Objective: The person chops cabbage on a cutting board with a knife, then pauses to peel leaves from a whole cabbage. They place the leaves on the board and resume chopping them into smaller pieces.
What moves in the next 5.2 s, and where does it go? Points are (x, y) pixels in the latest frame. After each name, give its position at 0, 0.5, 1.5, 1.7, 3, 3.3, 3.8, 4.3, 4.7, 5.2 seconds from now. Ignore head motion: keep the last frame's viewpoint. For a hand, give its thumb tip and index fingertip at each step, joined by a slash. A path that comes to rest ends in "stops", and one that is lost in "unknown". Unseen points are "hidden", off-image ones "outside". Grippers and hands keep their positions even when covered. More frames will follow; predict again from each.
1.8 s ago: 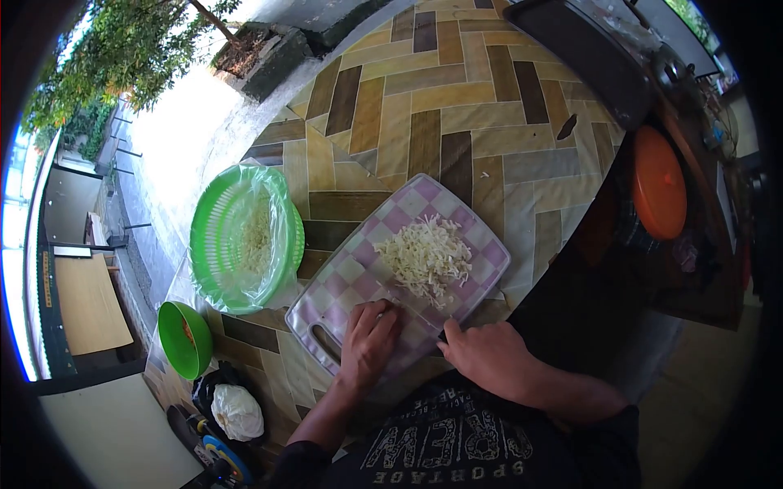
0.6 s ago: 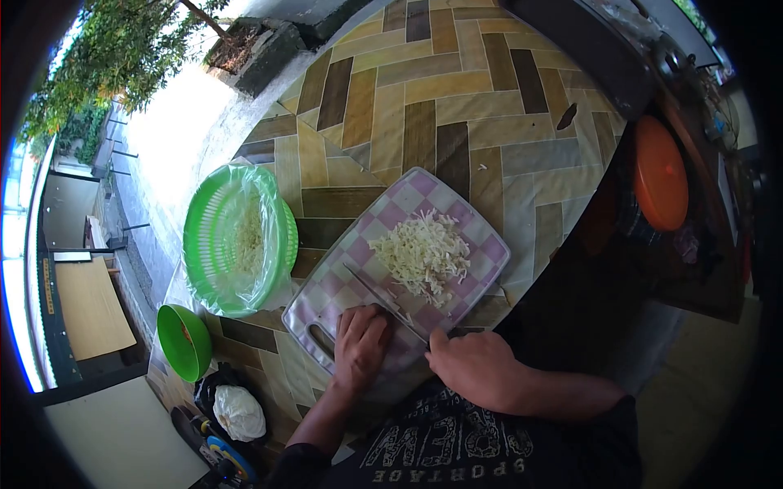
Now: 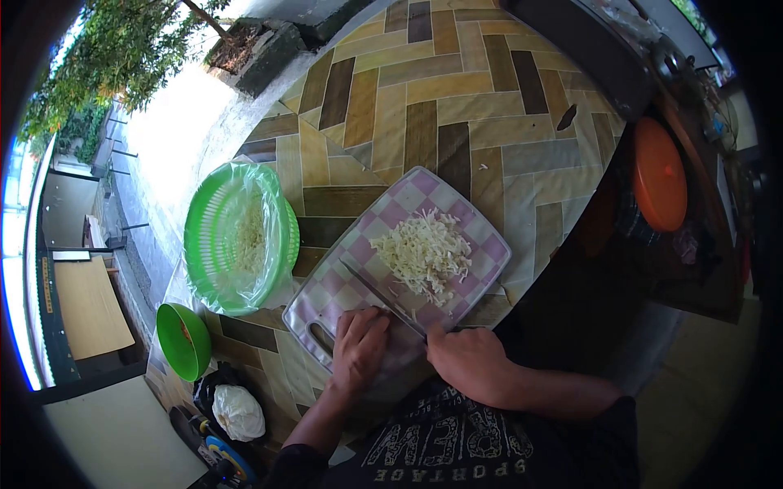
kitchen knife with black collar: (391, 306) (394, 309) (404, 317) (399, 312) (385, 313) (394, 319) (387, 314) (381, 309) (378, 308) (399, 320)
right hand: (427, 354)/(445, 347) (429, 356)/(444, 351) (438, 359)/(457, 348) (435, 355)/(454, 345) (426, 356)/(442, 349) (431, 363)/(451, 351) (427, 359)/(443, 349) (420, 352)/(438, 343) (417, 354)/(435, 349) (435, 368)/(455, 356)

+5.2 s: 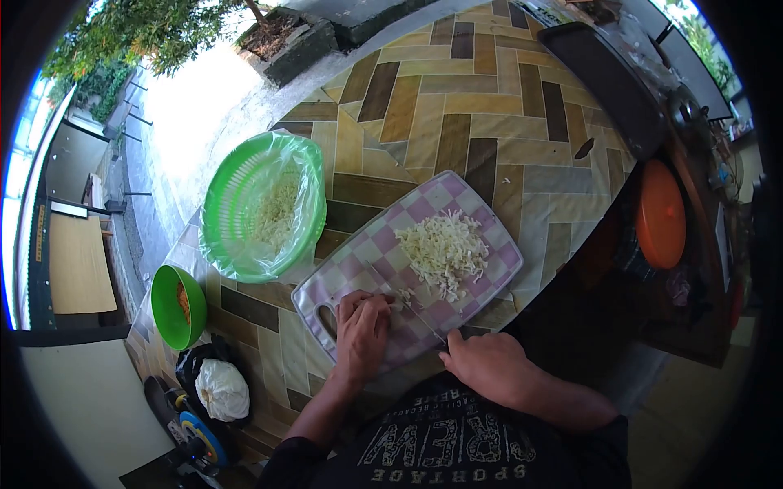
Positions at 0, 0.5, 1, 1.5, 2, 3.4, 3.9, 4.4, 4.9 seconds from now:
kitchen knife with black collar: (414, 311) (413, 306) (407, 294) (411, 308) (408, 308) (402, 298) (391, 292) stops
right hand: (444, 361)/(462, 352) (443, 356)/(464, 348) (436, 343)/(456, 336) (445, 358)/(463, 353) (435, 348)/(452, 345) (433, 351)/(450, 349) (420, 340)/(437, 337) stops

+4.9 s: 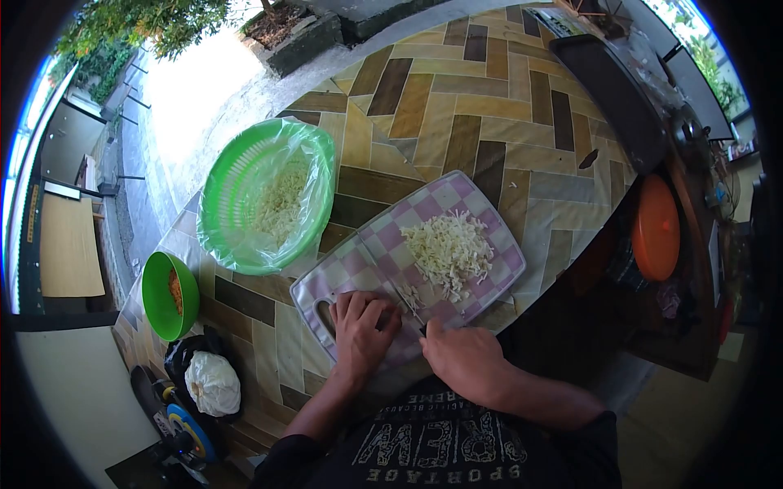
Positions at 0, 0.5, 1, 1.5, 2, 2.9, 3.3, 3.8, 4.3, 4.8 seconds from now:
kitchen knife with black collar: (399, 295) (401, 297) (405, 308) (403, 298) (393, 295) (396, 305) (399, 311) (404, 314) (426, 298) (435, 305)
left hand: (396, 315)/(388, 306) (396, 318)/(390, 307) (395, 318)/(390, 306) (395, 319)/(390, 306) (398, 325)/(394, 312) (396, 322)/(389, 313) (395, 323)/(387, 313) (394, 324)/(387, 315) (394, 289)/(383, 294) (469, 346)/(479, 307)
right hand: (425, 342)/(442, 341) (429, 347)/(445, 343) (432, 355)/(448, 350) (436, 353)/(452, 348) (424, 345)/(440, 338) (429, 344)/(440, 338) (425, 349)/(441, 343) (440, 349)/(450, 343) (459, 348)/(474, 337) (496, 320)/(499, 308)

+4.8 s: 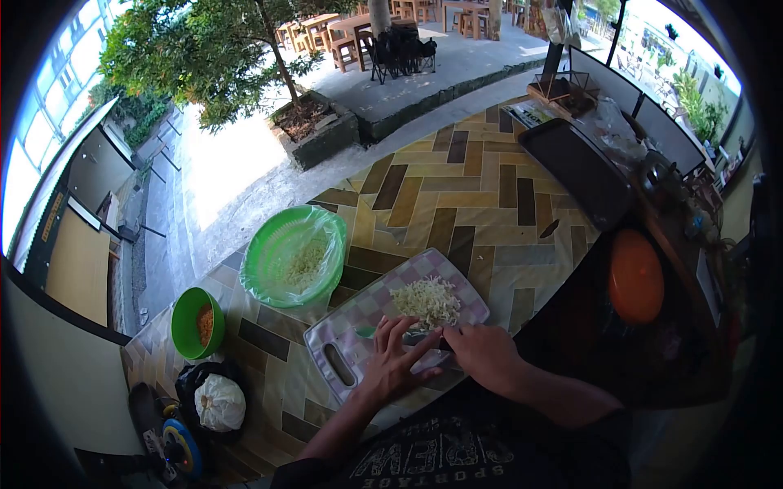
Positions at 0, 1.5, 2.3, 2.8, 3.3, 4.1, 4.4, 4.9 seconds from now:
kitchen knife with black collar: (410, 335) (420, 321) (356, 360) (348, 368) (295, 317) (424, 280) (418, 280) (414, 277)
whole white cabbage: (220, 403) (220, 403) (223, 403) (234, 400) (270, 384) (374, 353) (365, 349) (360, 344)
left hand: (437, 368)/(440, 333) (219, 383)/(192, 371) (215, 405)/(189, 397) (241, 410)/(211, 383) (236, 401)/(235, 369) (317, 371)/(323, 347) (343, 384)/(321, 357) (326, 364)/(311, 346)
right hand: (457, 347)/(459, 337) (457, 354)/(469, 345) (395, 381)/(405, 370) (389, 388)/(397, 377) (315, 392)/(321, 363) (400, 348)/(410, 331) (393, 344)/(404, 331) (389, 335)/(407, 329)

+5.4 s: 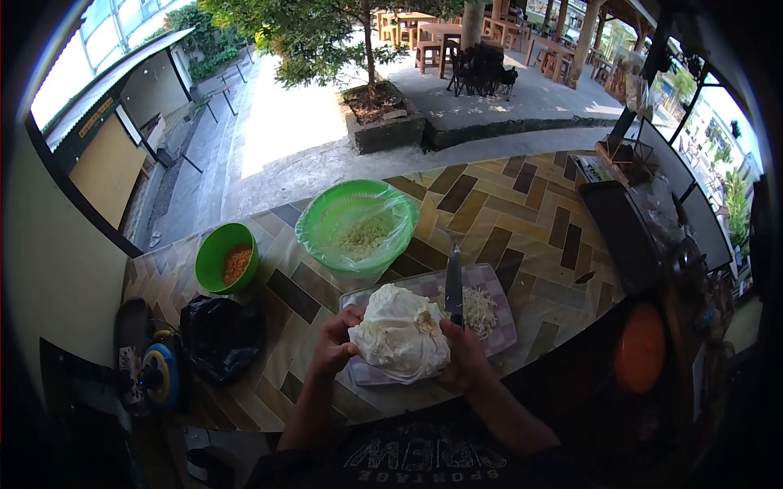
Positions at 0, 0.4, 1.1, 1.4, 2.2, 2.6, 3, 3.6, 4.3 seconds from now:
kitchen knife with black collar: (454, 287) (449, 275) (456, 281) (459, 280) (447, 289) (455, 286) (462, 287) (463, 278) (445, 269)
whole white cabbage: (403, 334) (407, 343) (428, 356) (415, 344) (399, 345) (406, 337) (411, 332) (415, 331) (416, 342)
left hand: (355, 350)/(362, 332) (370, 360)/(366, 350) (389, 342)/(389, 340) (368, 310)/(381, 319) (357, 314)/(387, 309) (340, 306)/(375, 299) (346, 309)/(370, 299) (359, 296)/(369, 297) (352, 289)/(362, 296)
right hand: (441, 324)/(430, 326) (443, 335)/(437, 323) (454, 346)/(430, 327) (441, 341)/(444, 324) (432, 332)/(431, 327) (440, 327)/(435, 324) (453, 318)/(429, 317) (457, 325)/(432, 317) (449, 336)/(427, 316)

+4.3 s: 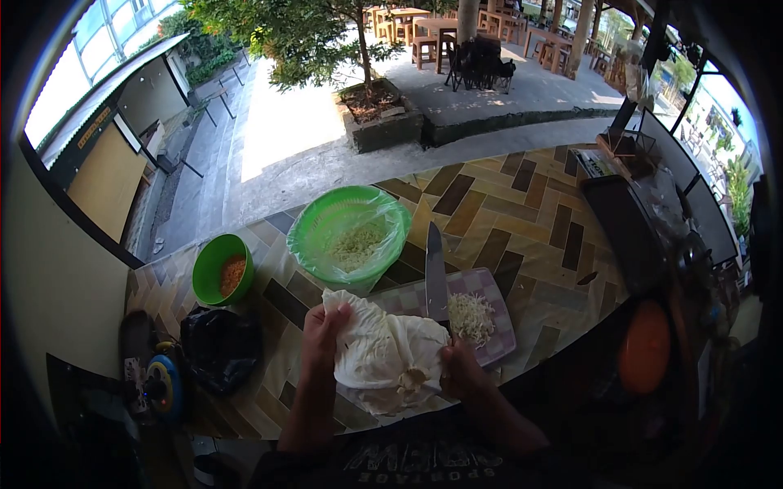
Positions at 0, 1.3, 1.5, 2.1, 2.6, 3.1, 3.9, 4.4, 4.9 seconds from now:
kitchen knife with black collar: (437, 280) (487, 281) (492, 278) (464, 283) (316, 311) (264, 281) (466, 290) (455, 275) (441, 374)
whole white cabbage: (406, 357) (433, 327) (430, 327) (406, 342) (296, 388) (274, 353) (279, 348) stops
large white cabbage leaf: (365, 345) (368, 329) (367, 337) (260, 336) (209, 392) (211, 386) (412, 350) (383, 351) (394, 347)
left hand: (341, 304)/(351, 311) (351, 332)/(343, 301) (377, 358)/(354, 317) (250, 348)/(229, 318) (193, 391)/(178, 382) (189, 394)/(176, 376) (403, 373)/(397, 340) (372, 331)/(365, 321) (376, 321)/(372, 312)
right hand: (440, 351)/(421, 327) (464, 320)/(452, 309) (454, 325)/(456, 317) (442, 334)/(439, 323) (301, 390)/(320, 363) (262, 328)/(284, 312) (444, 351)/(454, 349) (446, 347)/(449, 346) (454, 400)/(458, 380)

